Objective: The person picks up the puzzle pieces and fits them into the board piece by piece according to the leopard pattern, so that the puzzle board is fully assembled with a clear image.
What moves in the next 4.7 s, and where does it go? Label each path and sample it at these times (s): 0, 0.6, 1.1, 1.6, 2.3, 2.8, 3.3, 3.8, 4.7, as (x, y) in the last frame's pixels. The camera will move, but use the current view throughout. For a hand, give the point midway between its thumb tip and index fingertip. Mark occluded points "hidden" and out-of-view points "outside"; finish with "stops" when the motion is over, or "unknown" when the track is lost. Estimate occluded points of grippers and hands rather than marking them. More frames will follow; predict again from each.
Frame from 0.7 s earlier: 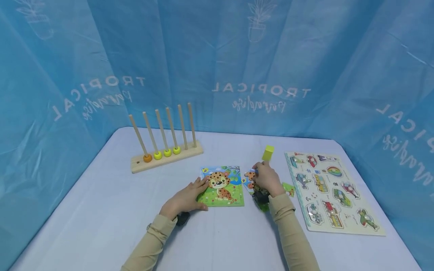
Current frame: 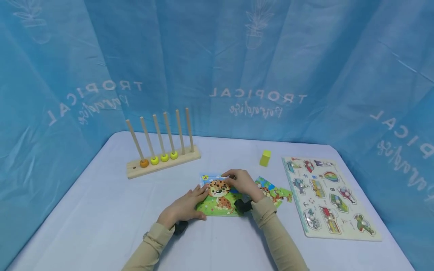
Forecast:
blue sky corner puzzle piece: (264, 183) (264, 183) (265, 181) (265, 179) (234, 180) stops
right hand: (220, 177) (218, 175) (247, 169) (254, 178) (226, 173) (227, 176) (222, 179) (228, 179) (246, 184)

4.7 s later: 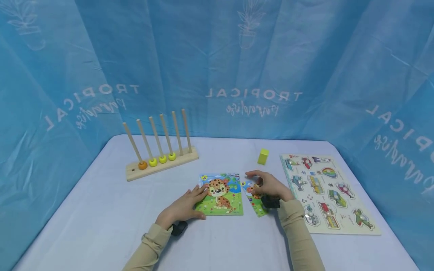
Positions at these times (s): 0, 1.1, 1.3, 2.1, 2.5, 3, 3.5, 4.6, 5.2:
bee corner puzzle piece: (249, 186) (240, 176) (223, 176) (207, 180) stops
leopard face puzzle piece: (258, 192) (258, 192) (258, 192) (258, 192) (258, 192) (258, 192) (256, 192) (220, 190) (218, 191)
right hand: (244, 183) (236, 172) (220, 172) (207, 176) (205, 178) (214, 172) (250, 187) (220, 183) (216, 186)

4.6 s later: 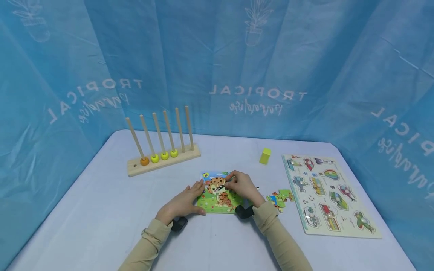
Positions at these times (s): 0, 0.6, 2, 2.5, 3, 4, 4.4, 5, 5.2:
green flowered edge puzzle piece: (250, 195) (250, 195) (250, 195) (250, 195) (250, 191) (238, 181) (210, 190) stops
right hand: (221, 182) (217, 184) (218, 184) (243, 180) (245, 188) (236, 175) (209, 185) stops

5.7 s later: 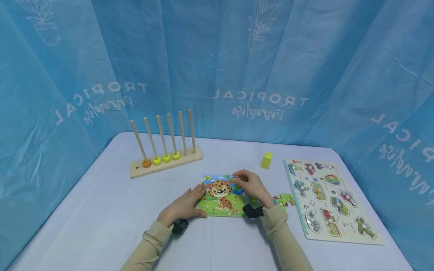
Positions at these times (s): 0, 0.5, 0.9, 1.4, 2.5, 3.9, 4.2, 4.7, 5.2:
green grass corner puzzle piece: (256, 201) (256, 201) (256, 199) (246, 193) (208, 204) stops
green corner puzzle piece with orange detail: (288, 199) (288, 199) (288, 199) (288, 199) (288, 199) (287, 198) (280, 196) (256, 191) (238, 198)
right hand: (229, 179) (249, 194) (246, 196) (242, 188) (201, 198) (275, 194) (272, 193) (249, 185) (232, 195)

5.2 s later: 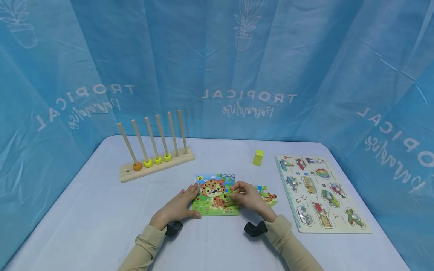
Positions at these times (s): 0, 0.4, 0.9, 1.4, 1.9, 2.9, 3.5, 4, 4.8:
green corner puzzle piece with orange detail: (231, 197) (230, 199) (231, 206) stops
blue and green edge puzzle piece: (262, 190) (262, 190) (262, 190) (264, 188) (265, 187) (229, 188) (230, 190) stops
leopard paws puzzle piece: (270, 199) (270, 199) (270, 199) (270, 199) (270, 199) (270, 199) (270, 199) (268, 200) (252, 184)
right hand: (226, 194) (224, 197) (224, 198) (237, 189) (253, 186) (223, 189) (224, 187) (260, 187) (246, 183)

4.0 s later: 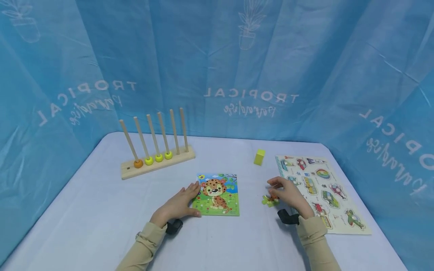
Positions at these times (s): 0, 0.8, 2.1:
leopard paws puzzle piece: (271, 199) (254, 184) (217, 202)
right hand: (261, 186) (247, 183) (210, 200)

